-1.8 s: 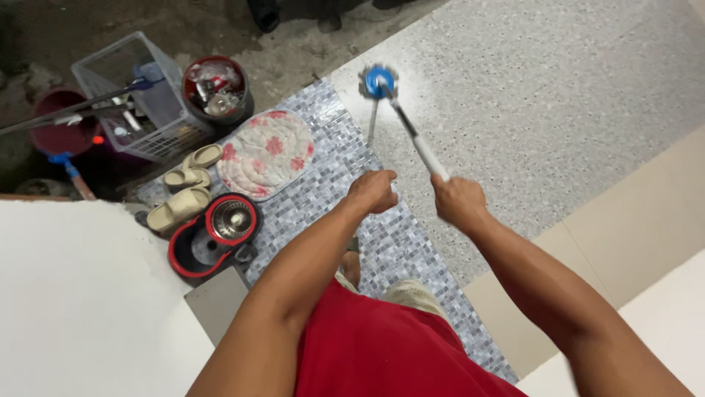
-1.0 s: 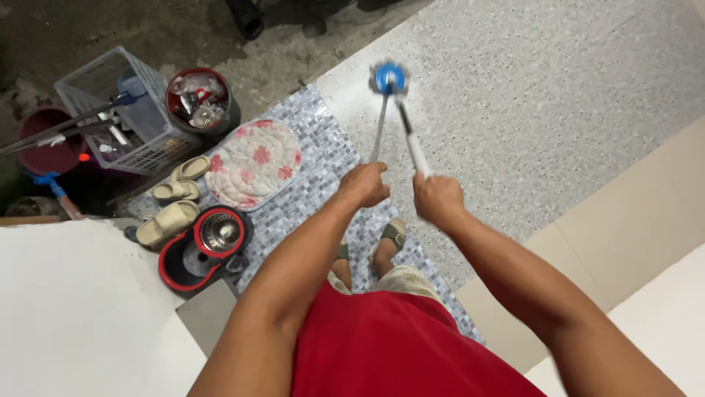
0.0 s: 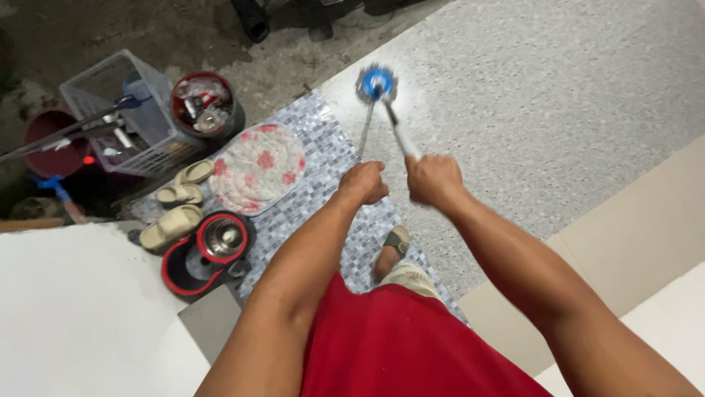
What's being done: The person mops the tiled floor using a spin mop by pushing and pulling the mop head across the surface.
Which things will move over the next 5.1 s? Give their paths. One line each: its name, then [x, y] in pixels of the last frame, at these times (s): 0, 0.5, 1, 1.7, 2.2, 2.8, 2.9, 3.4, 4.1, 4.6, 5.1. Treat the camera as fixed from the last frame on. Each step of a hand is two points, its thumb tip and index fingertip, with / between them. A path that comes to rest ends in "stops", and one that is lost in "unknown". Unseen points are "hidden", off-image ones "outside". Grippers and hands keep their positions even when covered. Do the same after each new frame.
spin mop with blue head: [392, 117] [382, 146] [403, 141] [432, 151] [440, 142] [449, 158] [459, 137] [464, 130] [462, 86] [459, 65] [474, 36]
left hand: [380, 187]/[382, 165] [380, 185]/[380, 164] [378, 191]/[383, 182] [387, 210]/[393, 197] [401, 216]/[409, 194] [416, 205]/[422, 185] [418, 201]/[425, 181] [441, 172]/[443, 151] [446, 133]/[450, 125] [432, 121]/[439, 107] [421, 106]/[429, 89]
right hand: [420, 175]/[419, 169] [419, 211]/[414, 202] [441, 211]/[438, 197] [443, 232]/[445, 223] [435, 207]/[437, 202] [463, 222]/[464, 207] [458, 196]/[461, 185] [481, 199]/[476, 187] [483, 159]/[478, 147] [469, 148]/[467, 140] [486, 123]/[484, 114]

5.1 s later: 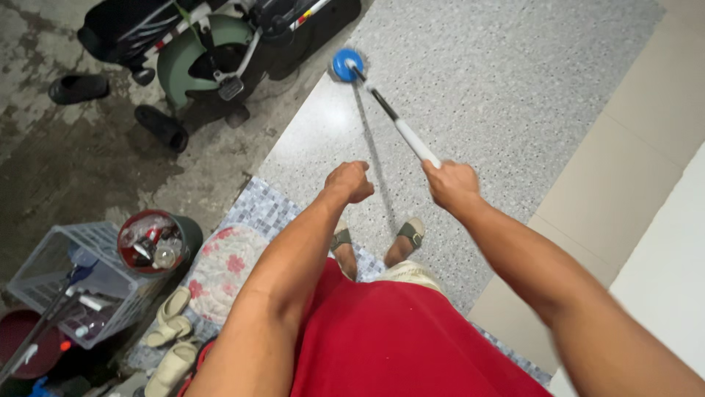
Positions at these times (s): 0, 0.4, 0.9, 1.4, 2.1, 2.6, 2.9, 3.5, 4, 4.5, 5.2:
spin mop with blue head: [384, 105] [411, 139] [445, 140] [461, 102] [475, 78] [481, 39] [476, 26] outside outside [481, 13] [510, 9]
left hand: [367, 187]/[366, 165] [397, 186]/[396, 162] [403, 183]/[404, 161] [437, 173]/[435, 150] [462, 143]/[457, 122] [461, 111]/[461, 93] [449, 80]/[449, 65] [447, 65]/[444, 49] [452, 62]/[450, 45] [455, 65]/[453, 51] [480, 65]/[479, 51]
right hand: [434, 176]/[427, 168] [431, 197]/[430, 192] [466, 209]/[460, 197] [452, 171]/[454, 170] [474, 149]/[474, 144] [499, 104]/[502, 88] [488, 101]/[486, 85] [465, 53]/[468, 48] [476, 57]/[473, 48] [506, 77]/[501, 59] [514, 70]/[519, 58]

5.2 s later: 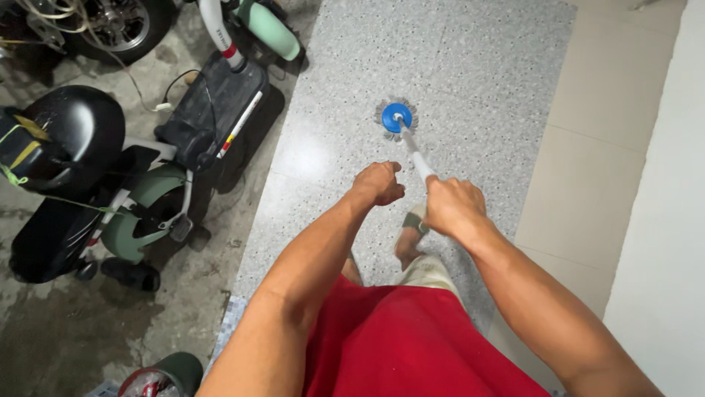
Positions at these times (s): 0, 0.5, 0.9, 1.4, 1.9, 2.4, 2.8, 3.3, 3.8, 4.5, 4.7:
spin mop with blue head: [410, 143] [457, 95] [461, 78] [466, 70] [466, 41] outside outside outside outside outside outside
left hand: [400, 191]/[396, 169] [430, 171]/[425, 150] [451, 152]/[445, 133] [445, 126]/[444, 112] [449, 93]/[448, 82] [481, 65]/[473, 50] [516, 44]/[503, 33] [518, 38]/[500, 28] [507, 40]/[493, 28] [509, 33]/[492, 23] [508, 31]/[490, 20]
right hand: [433, 210]/[436, 190] [476, 174]/[476, 162] [482, 144]/[479, 134] [489, 136]/[487, 116] [498, 103]/[489, 86] [488, 69]/[488, 56] [546, 27]/[534, 15] [565, 45]/[546, 38] [555, 32]/[539, 22] outside outside

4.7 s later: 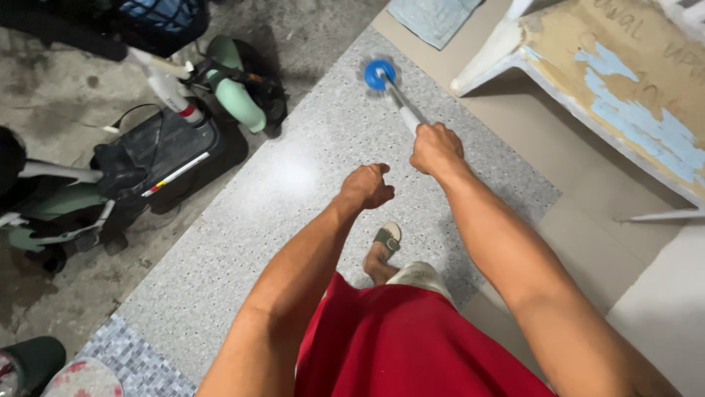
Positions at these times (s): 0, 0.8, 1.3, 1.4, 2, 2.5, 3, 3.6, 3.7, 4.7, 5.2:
spin mop with blue head: [395, 97] [367, 137] [339, 202] [349, 196] [346, 209] [387, 190] [380, 190] [386, 190] [390, 186] [420, 210] [442, 195]
left hand: [391, 191]/[385, 167] [340, 200]/[354, 181] [330, 222]/[347, 201] [331, 225]/[348, 205] [332, 234]/[347, 215] [329, 229]/[345, 210] [333, 239]/[348, 219] [342, 243]/[356, 228] [341, 245]/[358, 227] [408, 239]/[408, 218] [421, 252]/[419, 227]
right hand: [423, 152]/[425, 140] [356, 209]/[362, 197] [316, 282]/[337, 262] [331, 274]/[348, 257] [328, 272]/[343, 251] [361, 262]/[368, 247] [348, 254]/[365, 239] [357, 249]/[368, 240] [357, 249]/[367, 240] [439, 289]/[432, 271] [457, 271]/[452, 258]

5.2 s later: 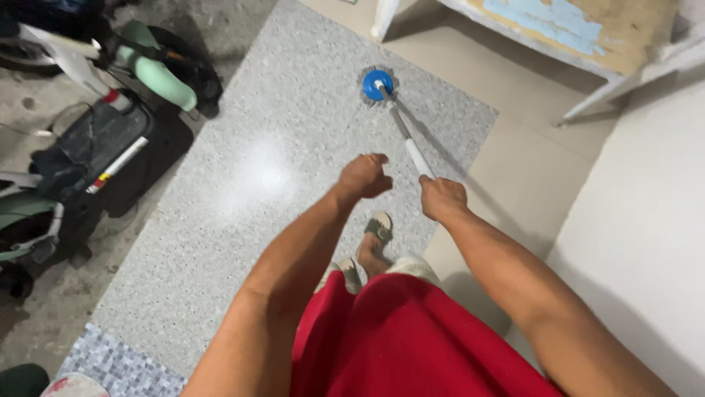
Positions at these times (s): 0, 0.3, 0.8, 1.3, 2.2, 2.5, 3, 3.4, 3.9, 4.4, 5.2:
spin mop with blue head: [398, 120] [426, 171] [431, 148] [436, 163] [472, 153] [481, 186] [490, 184] [501, 110] [512, 161] [525, 223] [505, 261]
left hand: [390, 182]/[384, 159] [392, 192]/[390, 169] [412, 202]/[409, 179] [450, 223]/[440, 201] [448, 220]/[444, 198] [456, 218]/[454, 196] [470, 208]/[461, 189] [497, 203]/[479, 183] [538, 222]/[511, 203] [544, 242]/[511, 227] [538, 275]/[512, 261]
right hand: [430, 191]/[424, 182] [447, 234]/[453, 218] [460, 226]/[455, 204] [465, 227]/[460, 215] [499, 234]/[496, 221] [514, 264]/[506, 241] [531, 258]/[518, 234] [537, 169]/[526, 142] [578, 209]/[568, 195] [656, 243]/[611, 228] [603, 272]/[572, 257]

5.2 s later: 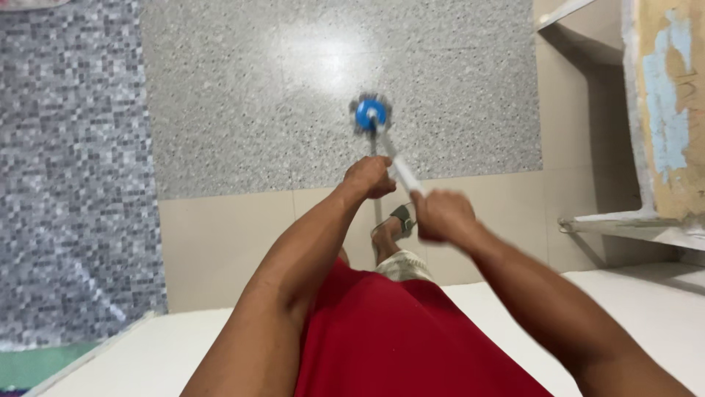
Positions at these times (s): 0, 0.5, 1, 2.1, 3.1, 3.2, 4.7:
spin mop with blue head: [389, 147] [378, 153] [363, 103] [328, 99] [293, 45] [313, 71] [251, 115]
left hand: [392, 186]/[388, 170] [376, 192]/[372, 172] [371, 189]/[364, 163] [347, 161]/[336, 137] [342, 116]/[322, 101] [340, 116]/[326, 106] [308, 135]/[289, 127]
right hand: [425, 211]/[421, 195] [418, 225]/[412, 207] [401, 178]/[395, 160] [405, 143]/[392, 128] [351, 100]/[340, 79] [384, 117]/[367, 96] [340, 116]/[314, 110]

